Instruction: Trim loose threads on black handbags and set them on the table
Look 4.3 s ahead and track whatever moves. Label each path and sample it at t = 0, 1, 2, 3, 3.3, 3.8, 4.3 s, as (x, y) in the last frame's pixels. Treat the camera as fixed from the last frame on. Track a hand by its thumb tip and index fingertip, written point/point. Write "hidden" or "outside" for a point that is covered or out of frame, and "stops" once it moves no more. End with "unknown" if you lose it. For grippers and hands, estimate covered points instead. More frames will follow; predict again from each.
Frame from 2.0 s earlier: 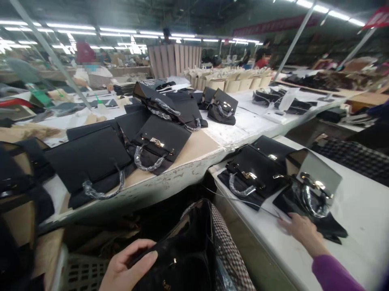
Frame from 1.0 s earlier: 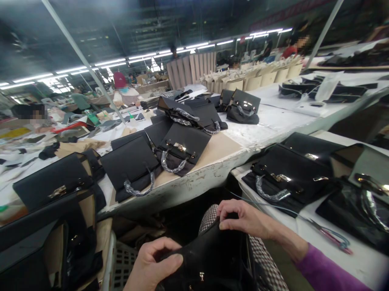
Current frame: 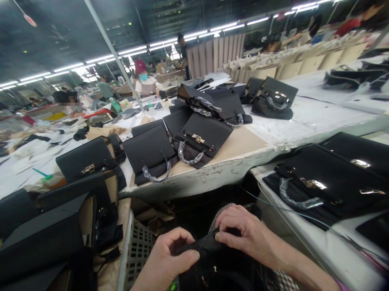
black handbag with gold hardware: (218, 265) (221, 269) (229, 256) (230, 251) (229, 252) (227, 251) (225, 258)
left hand: (200, 253)/(194, 251) (203, 244)/(198, 253) (202, 240)/(194, 254) (203, 233)/(193, 248) (203, 235)/(194, 250) (215, 233)/(212, 226) (206, 239)/(191, 248)
right hand: (215, 236)/(223, 239) (216, 237)/(225, 242) (231, 238)/(235, 233) (234, 222)/(238, 224) (233, 220)/(238, 222) (230, 220)/(235, 223) (232, 222)/(237, 226)

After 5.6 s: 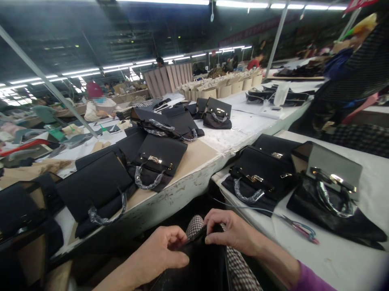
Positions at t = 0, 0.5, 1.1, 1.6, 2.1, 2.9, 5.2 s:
black handbag with gold hardware: (201, 267) (201, 263) (198, 265) (199, 264) (197, 268) (200, 269) (226, 278)
left hand: (187, 262)/(187, 251) (185, 260)/(185, 253) (183, 260)/(183, 253) (185, 263)/(194, 244) (186, 265)/(197, 255) (194, 244)/(184, 258) (212, 259)/(199, 250)
right hand: (205, 241)/(208, 239) (207, 242)/(210, 242) (207, 242)/(205, 236) (204, 230)/(203, 224) (201, 231)/(197, 230) (200, 237)/(200, 228) (275, 288)/(251, 266)

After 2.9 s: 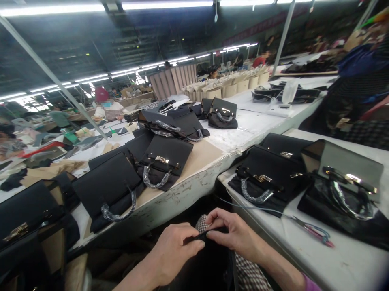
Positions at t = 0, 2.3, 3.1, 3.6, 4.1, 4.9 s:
black handbag with gold hardware: (208, 265) (234, 274) (221, 257) (221, 279) (239, 287) (246, 288)
left hand: (202, 241)/(193, 254) (220, 255)/(208, 247) (209, 238)/(207, 230) (230, 247)/(227, 242) (233, 246)/(225, 245) (235, 239)/(229, 241)
right hand: (208, 235)/(207, 226) (285, 285)/(260, 263) (218, 221)/(225, 226) unknown

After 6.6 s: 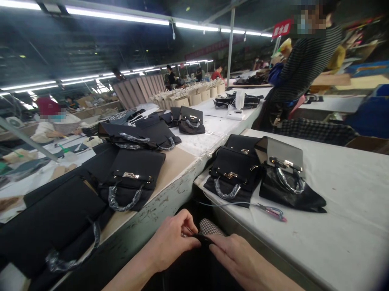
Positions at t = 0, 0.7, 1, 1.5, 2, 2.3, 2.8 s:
black handbag with gold hardware: (194, 267) (197, 265) (201, 267) (195, 268) (195, 274) (196, 278) outside
left hand: (199, 244)/(195, 232) (199, 237)/(203, 244) (201, 239)/(204, 246) (189, 249)/(190, 250) (189, 241)/(191, 252) (182, 248)/(177, 264) (179, 251)/(170, 277)
right hand: (213, 243)/(207, 254) (214, 245)/(203, 247) (207, 242)/(203, 249) (205, 241)/(209, 256) (198, 237)/(188, 243) (197, 240)/(192, 249) outside

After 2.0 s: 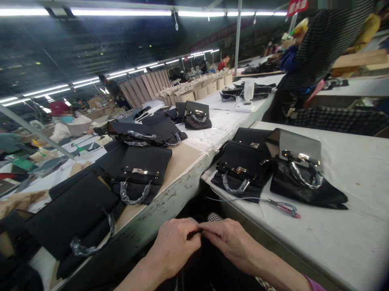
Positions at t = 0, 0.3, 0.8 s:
black handbag with gold hardware: (204, 265) (204, 269) (220, 288)
left hand: (197, 234)/(199, 245) (190, 240)/(185, 255) (188, 244)/(180, 267)
right hand: (206, 230)/(196, 236) (205, 234)/(200, 242) outside

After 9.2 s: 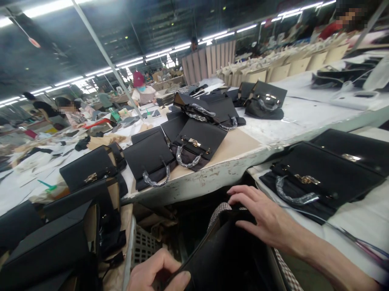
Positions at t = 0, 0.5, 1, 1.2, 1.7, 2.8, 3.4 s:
black handbag with grey-lined flap: (228, 259) (227, 264) (224, 264) (224, 261) (229, 254) (237, 247) (240, 240)
right hand: (238, 220)/(232, 210) (217, 228)/(224, 230) (218, 224)/(225, 229) (216, 224)/(223, 228) (217, 227)/(221, 229) (231, 218)/(238, 225) (247, 224)/(252, 228)

